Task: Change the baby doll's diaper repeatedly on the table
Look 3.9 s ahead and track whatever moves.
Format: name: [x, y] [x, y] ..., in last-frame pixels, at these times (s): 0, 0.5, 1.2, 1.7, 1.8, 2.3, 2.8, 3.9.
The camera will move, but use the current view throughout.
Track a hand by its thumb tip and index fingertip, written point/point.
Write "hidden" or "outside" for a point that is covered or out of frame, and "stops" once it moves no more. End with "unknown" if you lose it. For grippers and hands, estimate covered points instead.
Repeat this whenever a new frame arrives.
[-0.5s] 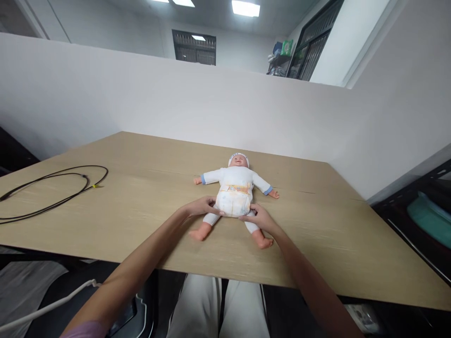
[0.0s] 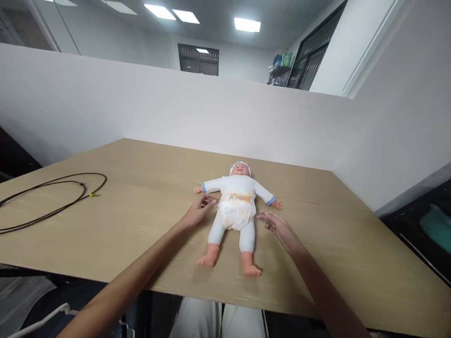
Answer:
baby doll in white outfit: [237, 196] [237, 196] [238, 196] [236, 196] [243, 207] outside outside outside
white diaper with orange print: [235, 211] [236, 213] [237, 212] [235, 212] [247, 225] outside outside outside
left hand: [218, 201]/[216, 199] [231, 192]/[226, 193] [213, 183]/[209, 182] [224, 186]/[220, 196] [223, 202]/[220, 208] outside unknown
right hand: [264, 212]/[258, 212] [249, 194]/[251, 198] [262, 192]/[264, 190] [255, 191]/[251, 201] [265, 198]/[258, 202] outside outside outside

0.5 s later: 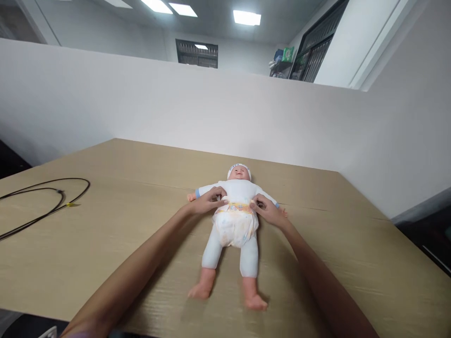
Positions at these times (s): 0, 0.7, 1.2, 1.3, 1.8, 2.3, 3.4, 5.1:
baby doll in white outfit: [236, 204] [237, 203] [235, 204] [243, 218] outside outside outside outside
white diaper with orange print: [235, 223] [237, 221] [234, 222] [248, 241] outside outside outside outside
left hand: [228, 201]/[224, 201] [209, 188]/[205, 187] [220, 193]/[217, 205] [219, 215]/[216, 221] outside unknown
right hand: [250, 203]/[252, 206] [265, 198]/[267, 196] [256, 198]/[253, 208] [269, 209]/[260, 212] outside outside outside outside

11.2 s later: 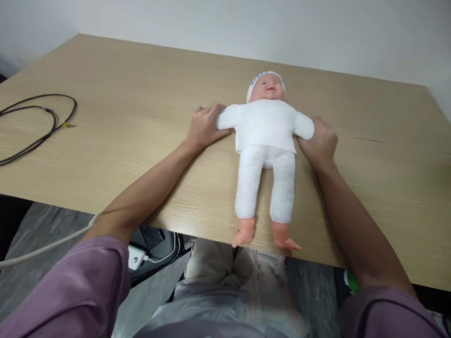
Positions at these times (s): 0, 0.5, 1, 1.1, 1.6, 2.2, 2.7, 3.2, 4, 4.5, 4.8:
baby doll in white outfit: [266, 137] [263, 120] [263, 112] [264, 111] stops
white diaper with orange print: [266, 286] [266, 286] [266, 286] [266, 286] [266, 286] [266, 286] [266, 286] [266, 286] [266, 286] [263, 272] [261, 288]
left hand: [235, 132]/[225, 111] [233, 114]/[225, 98] [230, 112]/[221, 94] [222, 114]/[214, 96] [212, 111]/[208, 101] [204, 115]/[201, 103] [202, 118]/[202, 109] [202, 117]/[202, 107] [212, 217]/[219, 203] [262, 271]/[257, 271] [264, 326]/[265, 306]
right hand: [296, 131]/[307, 126] [293, 119]/[300, 114] [292, 120]/[303, 108] [295, 127]/[306, 112] [307, 127]/[312, 112] [312, 138]/[321, 119] [311, 141]/[313, 128] [311, 140]/[315, 126] [294, 248]/[292, 235] [288, 287]/[280, 273] [278, 315]/[274, 292]

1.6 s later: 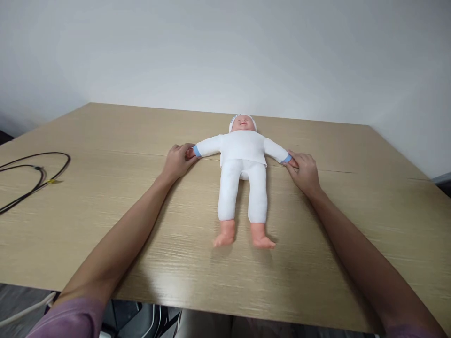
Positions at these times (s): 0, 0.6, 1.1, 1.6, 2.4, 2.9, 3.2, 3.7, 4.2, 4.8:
white diaper with orange print: outside outside outside outside outside outside outside outside outside [239, 297]
left hand: [199, 157]/[196, 149] [192, 162]/[189, 152] [191, 164]/[191, 156] [191, 163]/[191, 155] [193, 282]/[204, 258] outside outside outside outside/[237, 337] [211, 256]/[247, 239]
right hand: [286, 164]/[287, 152] [291, 173]/[295, 157] [292, 175]/[291, 163] [292, 175]/[292, 162] [296, 308]/[292, 288] outside outside outside outside [232, 296]/[232, 263]

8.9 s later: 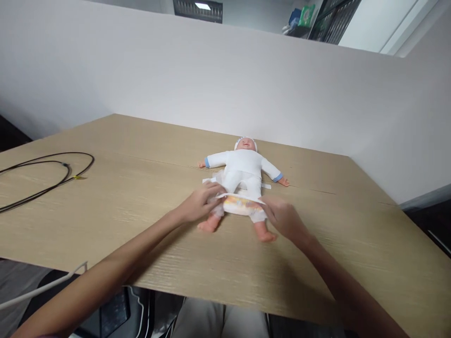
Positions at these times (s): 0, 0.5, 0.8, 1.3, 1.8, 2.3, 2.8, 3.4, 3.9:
white diaper with orange print: [240, 203] [242, 175] [241, 182] [242, 194] [240, 199] [238, 200] [239, 199] stops
left hand: [226, 197]/[228, 199] [237, 156]/[235, 163] [234, 160]/[233, 170] [229, 169]/[227, 167] [263, 196]/[262, 188] [261, 197]/[265, 174] [261, 194]/[264, 176] [254, 182]/[261, 178] [212, 183]/[208, 183]
right hand: [262, 204]/[259, 208] [257, 160]/[259, 169] [257, 166]/[256, 175] [269, 196]/[270, 197] [268, 200]/[275, 207] [259, 179]/[264, 188] [260, 179]/[260, 189] [258, 186]/[258, 185] [262, 197]/[255, 184]

